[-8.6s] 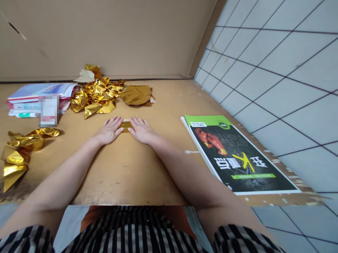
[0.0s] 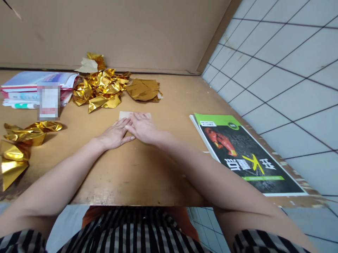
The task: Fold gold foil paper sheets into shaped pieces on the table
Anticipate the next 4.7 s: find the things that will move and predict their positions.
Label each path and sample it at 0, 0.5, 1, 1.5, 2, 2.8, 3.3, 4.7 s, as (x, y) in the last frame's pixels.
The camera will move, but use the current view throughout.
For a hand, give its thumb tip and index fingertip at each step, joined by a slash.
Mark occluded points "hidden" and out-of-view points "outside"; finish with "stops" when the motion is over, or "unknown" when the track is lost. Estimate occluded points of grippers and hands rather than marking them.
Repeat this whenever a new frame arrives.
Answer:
left hand: (134, 137)/(133, 121) (134, 138)/(132, 122) (137, 138)/(133, 122) (135, 135)/(131, 121) (132, 134)/(129, 120) (126, 125)/(128, 120) (132, 130)/(131, 124) (145, 138)/(146, 127)
right hand: (126, 125)/(128, 116) (128, 119)/(129, 113) (139, 118)/(138, 111) (141, 118)/(140, 111) (143, 119)/(140, 112) (147, 124)/(140, 115) (148, 124)/(140, 116) (144, 122)/(143, 122)

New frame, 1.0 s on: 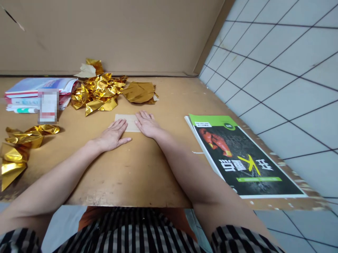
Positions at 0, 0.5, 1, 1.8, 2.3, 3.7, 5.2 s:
left hand: (132, 139)/(130, 124) (130, 136)/(128, 122) (128, 135)/(126, 121) (122, 126)/(124, 122) (127, 131)/(128, 125) (141, 139)/(142, 128) (121, 127)/(121, 128)
right hand: (135, 120)/(135, 113) (137, 119)/(136, 112) (139, 120)/(136, 114) (144, 125)/(137, 117) (144, 125)/(137, 117) (140, 123)/(139, 124) (144, 124)/(146, 123)

